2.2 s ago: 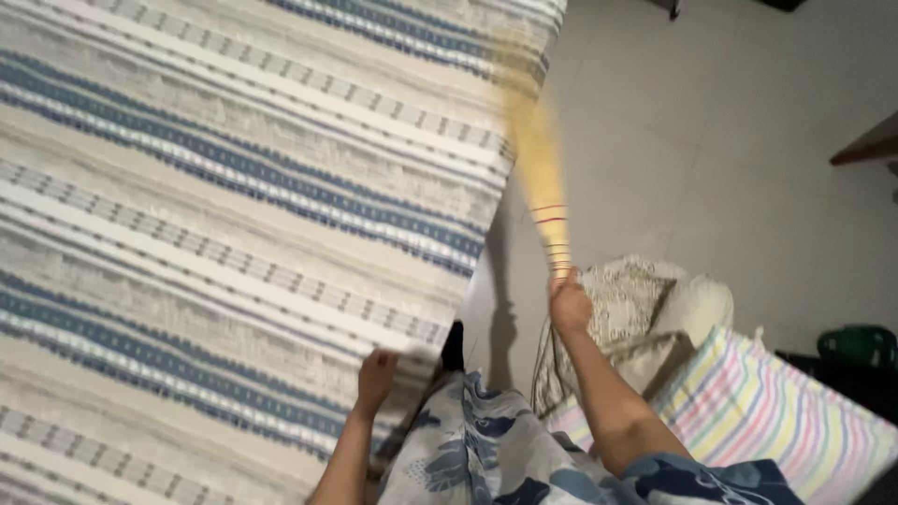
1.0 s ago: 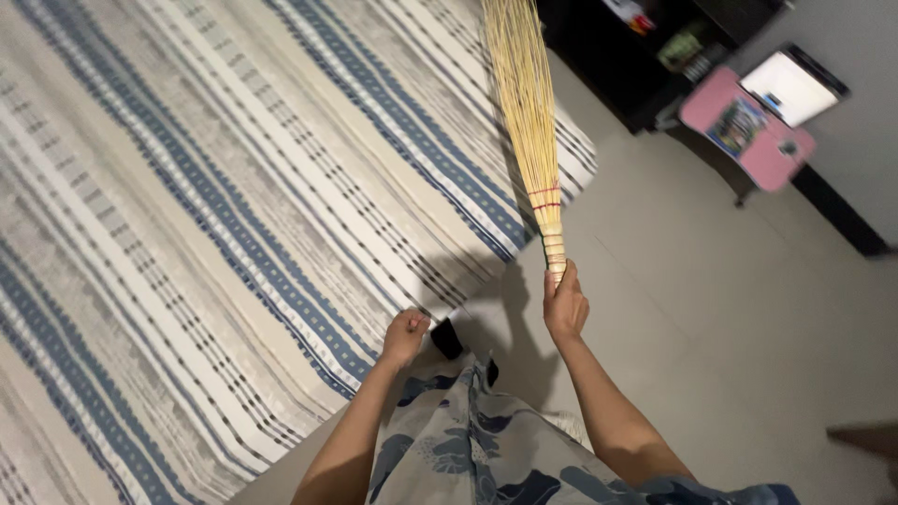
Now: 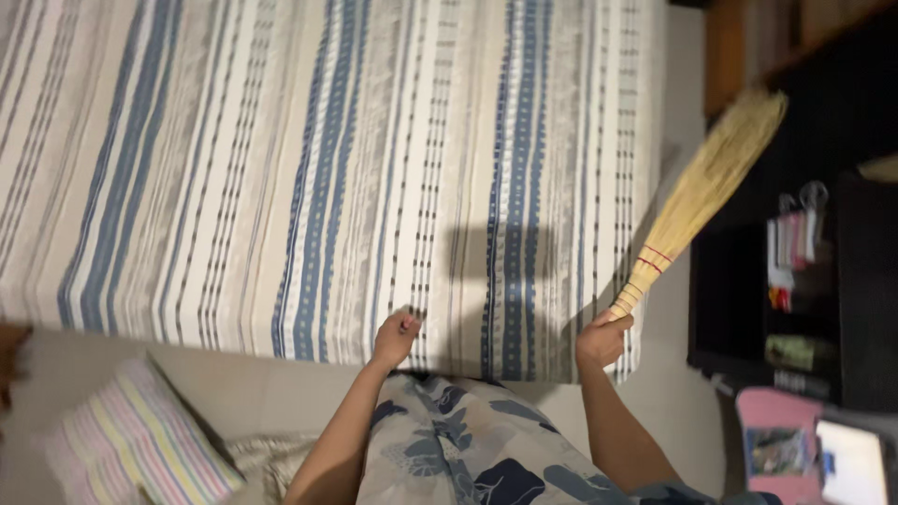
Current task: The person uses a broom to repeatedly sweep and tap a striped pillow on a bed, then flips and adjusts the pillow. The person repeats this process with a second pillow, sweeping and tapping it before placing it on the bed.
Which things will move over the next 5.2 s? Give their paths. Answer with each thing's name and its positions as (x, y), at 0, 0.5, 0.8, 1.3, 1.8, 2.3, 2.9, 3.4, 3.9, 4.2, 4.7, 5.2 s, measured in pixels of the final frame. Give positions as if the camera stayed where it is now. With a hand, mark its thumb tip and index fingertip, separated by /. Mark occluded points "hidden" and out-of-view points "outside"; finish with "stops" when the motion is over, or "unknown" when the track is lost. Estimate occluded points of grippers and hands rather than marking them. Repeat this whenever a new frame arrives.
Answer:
straw hand broom: (695, 201) (562, 151) (552, 156) (545, 181) stops
left hand: (419, 322)/(412, 327) (409, 322)/(404, 323) (378, 388)/(375, 392) outside outside outside outside outside outside outside outside outside
right hand: (606, 308)/(626, 315) (546, 267)/(567, 267) (505, 290)/(536, 272) (361, 424)/(356, 398) outside outside outside outside outside outside/(300, 483) outside outside

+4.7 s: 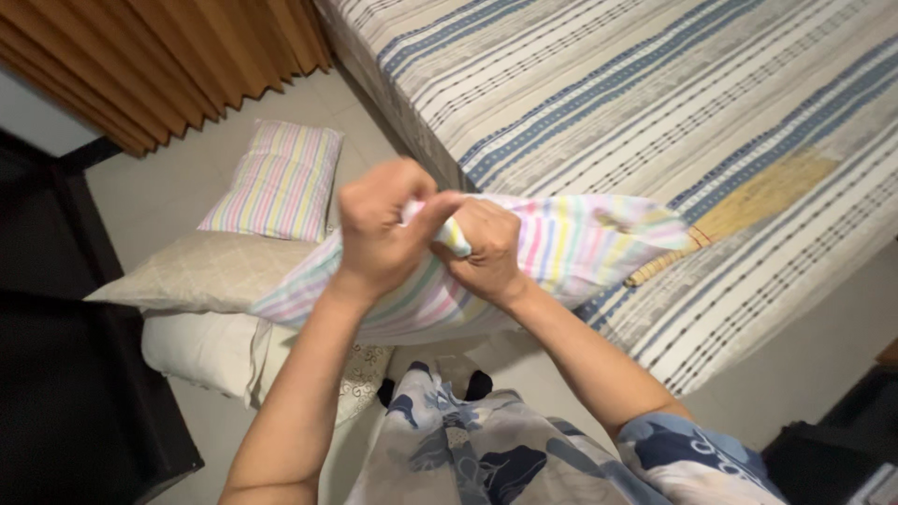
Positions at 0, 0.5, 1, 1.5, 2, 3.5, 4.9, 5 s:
straw hand broom: (735, 212) (735, 212) (735, 212) (735, 212) (742, 215) outside (693, 284) (706, 311)
large pastel striped pillow: (512, 274) (617, 199) (506, 152) (588, 87) (678, 91) (728, 268) (738, 260) (736, 263)
left hand: (463, 200)/(426, 208) (496, 241)/(469, 197) (471, 88)/(473, 103) (567, 7)/(566, 37) (672, 25)/(675, 44) (590, 250)/(589, 246) (601, 249)/(608, 244) (598, 250)/(603, 246)
right hand: (426, 238)/(445, 224) (765, 73)/(732, 123) (719, 163)/(765, 162) (612, 294)/(627, 297) (627, 286)/(646, 299) outside (540, 355)/(569, 370) (537, 367)/(567, 389)

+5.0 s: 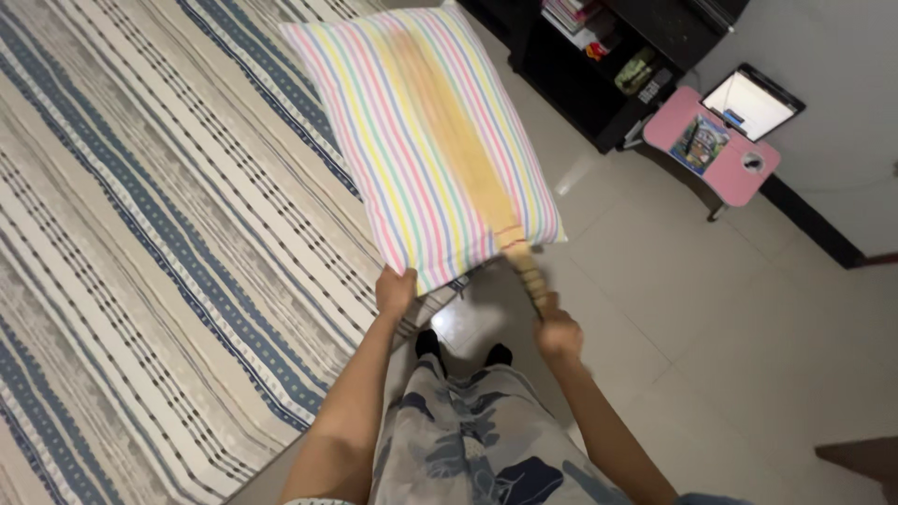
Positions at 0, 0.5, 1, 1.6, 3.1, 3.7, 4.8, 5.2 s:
straw hand broom: (470, 168) (586, 109) (502, 159) (563, 80) (650, 217) (528, 180) (620, 218) (685, 175)
large pastel striped pillow: (421, 140) (419, 142) (416, 136) (416, 141) (430, 135) (428, 131) (427, 132) (469, 93)
left hand: (410, 269)/(400, 260) (410, 271)/(397, 265) (413, 273)/(397, 261) (409, 274)/(393, 266) (417, 270)/(406, 267) (421, 264)/(409, 261) (414, 263)/(408, 267) (459, 142)/(456, 125)
right hand: (535, 321)/(554, 292) (561, 250)/(587, 232) (542, 314)/(559, 288) (549, 221)/(574, 198) (606, 318)/(615, 328) (532, 323)/(550, 316) (573, 328)/(578, 342) (584, 293)/(598, 290)

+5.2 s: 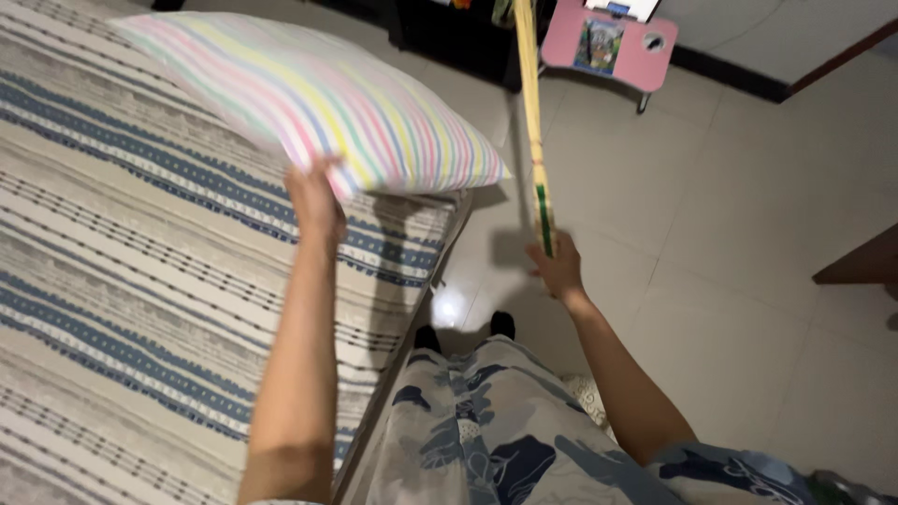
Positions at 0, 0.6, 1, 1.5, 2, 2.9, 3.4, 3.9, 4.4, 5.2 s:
straw hand broom: (532, 105) outside outside outside (553, 35) (415, 147) (426, 149) (371, 109) (431, 136) (350, 175)
large pastel striped pillow: (320, 105) (469, 86) (371, 182) (336, 189) (355, 157) (347, 179) (345, 181) (348, 186) (347, 178) (353, 185)
left hand: (332, 157)/(326, 140) outside (73, 104)/(118, 113) (172, 208)/(154, 203) (307, 213)/(304, 202) (368, 271)/(312, 250) (351, 303)/(333, 317) (367, 292)/(353, 290) (370, 299)/(357, 298) (367, 310)/(360, 313)
right hand: (528, 243)/(543, 233) (786, 2)/outside (616, 27)/(637, 4) (505, 38)/(525, 28) (509, 80)/(521, 61) (470, 280)/(484, 266) (481, 273)/(496, 260) (415, 230)/(433, 208) (493, 254)/(517, 246) (465, 281)/(479, 261)

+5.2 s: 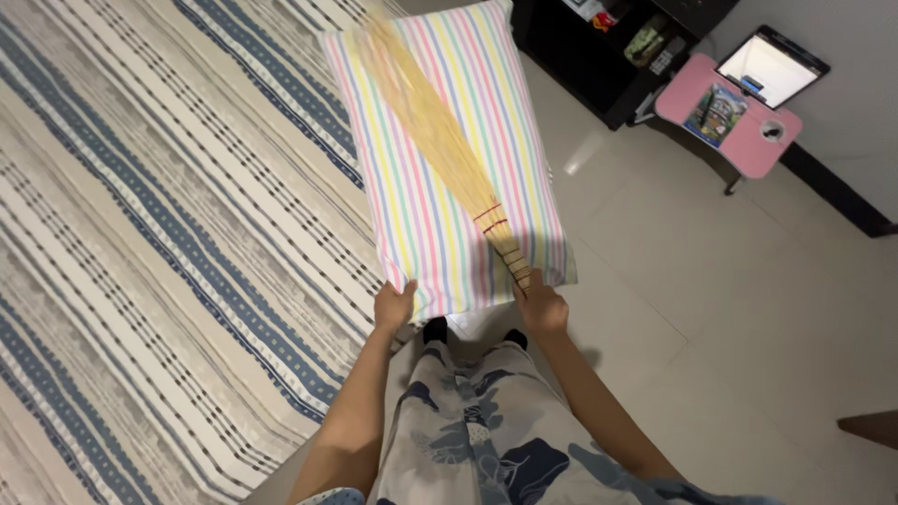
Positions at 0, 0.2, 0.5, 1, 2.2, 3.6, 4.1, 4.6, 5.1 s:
straw hand broom: (449, 151) (504, 144) (598, 152) (503, 178) (479, 162) outside (803, 46) (794, 16) (596, 63)
large pastel striped pillow: (446, 161) (442, 155) (445, 161) (441, 163) (449, 162) (519, 58) (561, 56) outside (442, 150)
left hand: (414, 283)/(405, 283) (413, 282)/(401, 281) (402, 280)/(395, 291) (401, 280)/(394, 285) (402, 314)/(402, 323) (371, 11)/outside (397, 11)/outside outside (353, 267)/(352, 253)
right hand: (516, 292)/(536, 278) (538, 283)/(561, 278) (586, 273)/(603, 283) (542, 326)/(563, 317) (464, 304)/(479, 306) (649, 132)/(658, 108) (722, 132)/(733, 112) (749, 39)/(781, 12) (586, 184)/(611, 182)

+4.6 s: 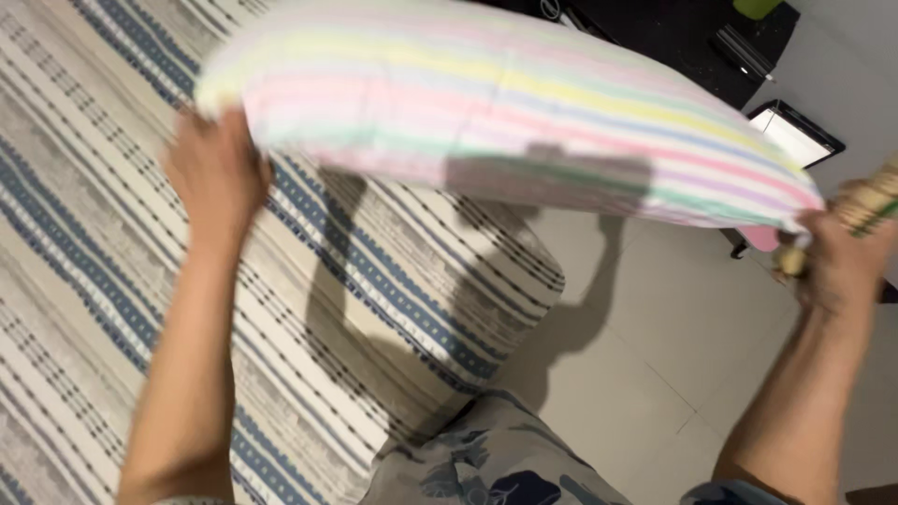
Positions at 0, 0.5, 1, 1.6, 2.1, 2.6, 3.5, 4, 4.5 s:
straw hand broom: (859, 213) (621, 195) (249, 380) (693, 339) (360, 248) (632, 238) (690, 295) (570, 275) (660, 305)
large pastel striped pillow: (505, 112) (451, 279) (468, 256) (454, 268) (462, 283) (452, 268) (456, 272) (452, 278) (444, 275)
left hand: (253, 155)/(240, 133) (353, 404)/(352, 388) (335, 367)/(334, 380) (333, 389)/(324, 389) (419, 384)/(378, 340) (416, 397)/(381, 344) (413, 402)/(376, 346) (411, 407)/(379, 346) (408, 407)/(374, 348)
right hand: (804, 226)/(842, 201) (607, 315)/(635, 316) outside/(461, 499) (628, 453)/(645, 467) (481, 388)/(502, 361) (622, 348)/(644, 366) (637, 410)/(651, 427) (593, 434)/(609, 442) (613, 448)/(615, 452)

